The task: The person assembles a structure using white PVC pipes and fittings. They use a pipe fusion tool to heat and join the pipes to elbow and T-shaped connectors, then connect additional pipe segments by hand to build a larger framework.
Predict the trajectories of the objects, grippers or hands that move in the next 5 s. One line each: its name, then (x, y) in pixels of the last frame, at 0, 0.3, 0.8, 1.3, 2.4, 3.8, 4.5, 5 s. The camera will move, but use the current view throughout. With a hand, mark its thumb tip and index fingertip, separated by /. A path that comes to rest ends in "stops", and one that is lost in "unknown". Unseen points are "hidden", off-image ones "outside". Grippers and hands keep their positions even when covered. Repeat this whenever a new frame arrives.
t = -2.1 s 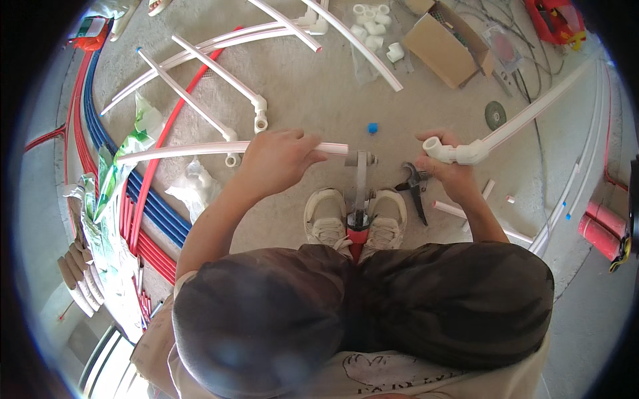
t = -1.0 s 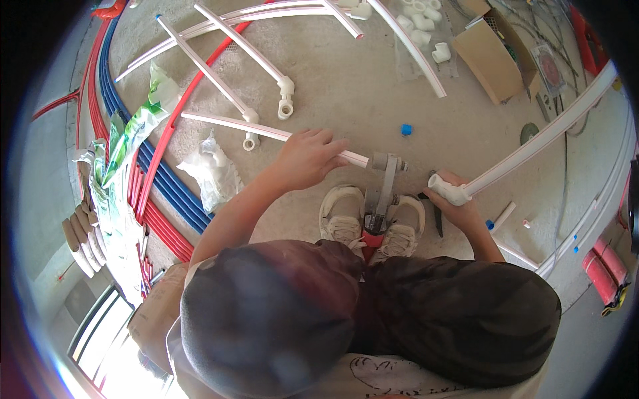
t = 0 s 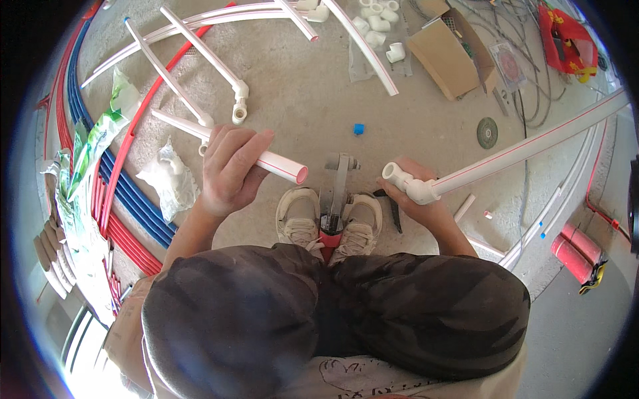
straight white pipe with red stripe: (220, 141) (225, 139) (214, 144) (219, 143) (231, 148) (235, 158) (232, 157) (238, 154)
white pipe with tee and elbow fittings: (514, 155) (510, 164) (513, 167) (512, 165) (423, 107) (410, 112) (409, 104) (406, 109)
left hand: (275, 163)/(270, 132) (285, 176)/(279, 140) (282, 175)/(269, 147) (287, 175)/(276, 150) (298, 169)/(289, 160) (303, 180)/(293, 171) (302, 177)/(286, 172) (306, 175)/(292, 171)
right hand: (384, 185)/(393, 179) (379, 186)/(390, 181) (379, 184)/(389, 177) (381, 182)/(392, 177) (362, 182)/(365, 174) (363, 196)/(364, 183) (364, 194)/(368, 185) (360, 192)/(364, 186)

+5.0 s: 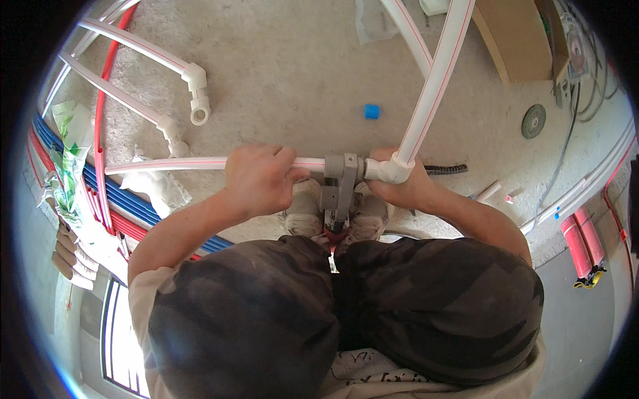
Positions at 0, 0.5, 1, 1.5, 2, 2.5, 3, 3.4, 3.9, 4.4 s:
straight white pipe with red stripe: (214, 163) (215, 162) (213, 161) (208, 153) (205, 152) (197, 147) (197, 145) (201, 155) (205, 158) (180, 183)
white pipe with tee and elbow fittings: (439, 75) (442, 76) (454, 79) (446, 55) (455, 38) outside outside (441, 20) (442, 38) (443, 62)
left hand: (303, 172)/(284, 169) (304, 173)/(284, 169) (307, 173)/(289, 166) (307, 161)/(288, 155) (312, 160)/(292, 150) (319, 162)/(304, 141) (315, 161)/(307, 139) (308, 163)/(288, 151) (303, 165)/(281, 159) (252, 172)/(233, 168)
right hand: (371, 181)/(376, 175) (370, 182)/(377, 175) (372, 180)/(378, 172) (370, 169)/(372, 160) (370, 168)/(374, 159) (369, 159)/(378, 152) (366, 153)/(374, 146) (374, 180)/(375, 154) (377, 177)/(375, 157) (381, 180)/(381, 159)

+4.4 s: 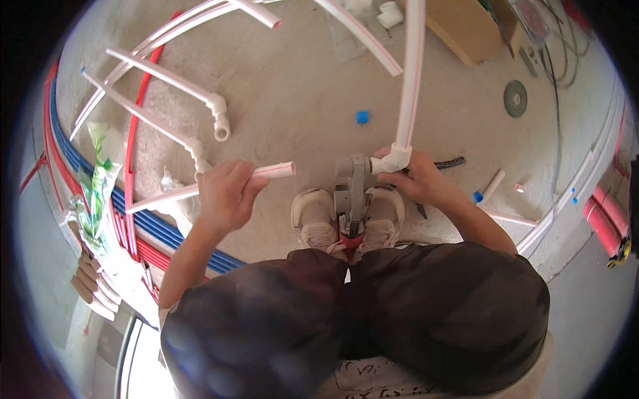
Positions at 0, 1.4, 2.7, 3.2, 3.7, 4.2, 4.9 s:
straight white pipe with red stripe: (205, 186) (222, 212) (224, 211) (221, 215) (170, 194) (128, 392) (104, 395)
white pipe with tee and elbow fittings: (412, 65) (534, 105) (563, 121) (578, 138) (590, 109) (614, 316) hidden
left hand: (266, 176)/(250, 176) (345, 229)/(320, 211) (354, 239)/(331, 230) (351, 242)/(330, 230) (337, 227)/(308, 216) unknown
right hand: (383, 180)/(380, 162) (399, 238)/(403, 209) (399, 241)/(406, 214) (394, 240)/(400, 220) (389, 220)/(401, 189) (365, 282)/(387, 285) (369, 276)/(408, 264)

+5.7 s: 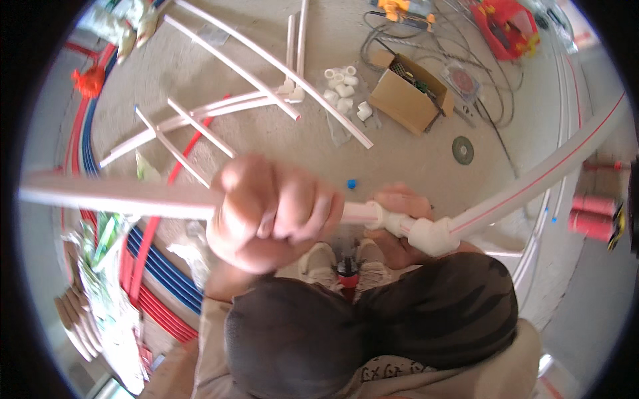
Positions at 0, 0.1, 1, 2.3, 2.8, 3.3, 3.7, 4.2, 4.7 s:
straight white pipe with red stripe: (195, 202) (190, 176) hidden outside (341, 23) (344, 36) (327, 17) (171, 74) (252, 20)
white pipe with tee and elbow fittings: (539, 180) (528, 157) hidden hidden (599, 66) (574, 53) (580, 111) (489, 85) (389, 150)
left hand: (217, 196)/(258, 221) (224, 151)/(263, 204) unknown
right hand: (366, 233)/(387, 196) (369, 222)/(390, 185) (584, 85)/(532, 34) (472, 148)/(448, 198) (448, 158)/(443, 208) (434, 152)/(431, 203) (454, 149)/(438, 198) (387, 132)/(362, 185) (419, 182)/(419, 154)

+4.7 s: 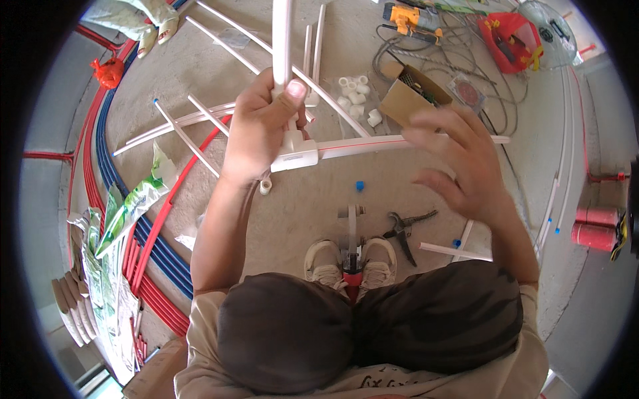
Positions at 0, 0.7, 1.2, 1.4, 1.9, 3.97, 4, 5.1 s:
straight white pipe with red stripe: (283, 25) (230, 65) (219, 77) (193, 76) (213, 76) (177, 103) (178, 104) (306, 56)
white pipe with tee and elbow fittings: (394, 143) (395, 176) (399, 194) (399, 194) (399, 193) (423, 159) (421, 159) (429, 146)
left hand: (299, 76)/(303, 89) (252, 120)/(275, 131) (246, 140)/(279, 138) (234, 157)/(271, 137) (237, 151)/(282, 132) (246, 170)/(285, 154) (245, 170)/(284, 154) (330, 96)/(349, 111)
right hand: (421, 170)/(421, 144) (404, 194)/(421, 167) (406, 211)/(424, 175) (403, 214)/(424, 175) (395, 215)/(410, 182) (389, 203)/(406, 172) (388, 204)/(405, 173) (372, 201)/(372, 149)

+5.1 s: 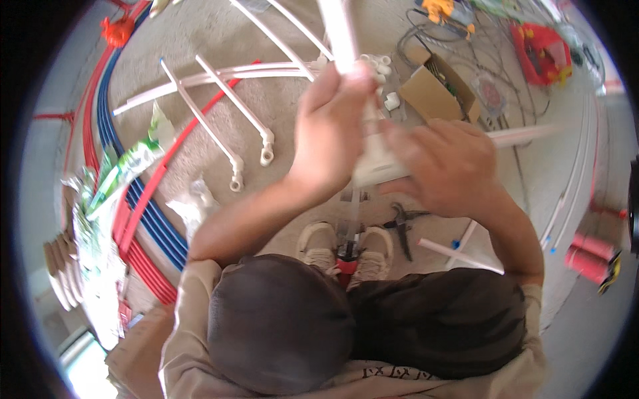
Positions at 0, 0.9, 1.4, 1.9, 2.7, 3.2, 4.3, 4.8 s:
straight white pipe with red stripe: (335, 20) (479, 0) (413, 24) (397, 29) (228, 27) (221, 32) (167, 99) (204, 58)
white pipe with tee and elbow fittings: (459, 146) (547, 168) (523, 175) (510, 178) (428, 141) (424, 162) (341, 50) (351, 30)
left hand: (357, 69)/(375, 89) (437, 274)/(437, 273) (393, 281)/(418, 275) (403, 279)/(419, 271) (287, 115)/(308, 123) (304, 148)/(298, 138) (286, 123)/(289, 127) (297, 85)/(305, 87)
right hand: (386, 194)/(395, 136) (483, 208)/(519, 142) (453, 209)/(474, 158) (435, 210)/(452, 167) (450, 157)/(465, 128) (429, 176)/(451, 165) (405, 132)/(407, 115) (395, 144)/(393, 132)

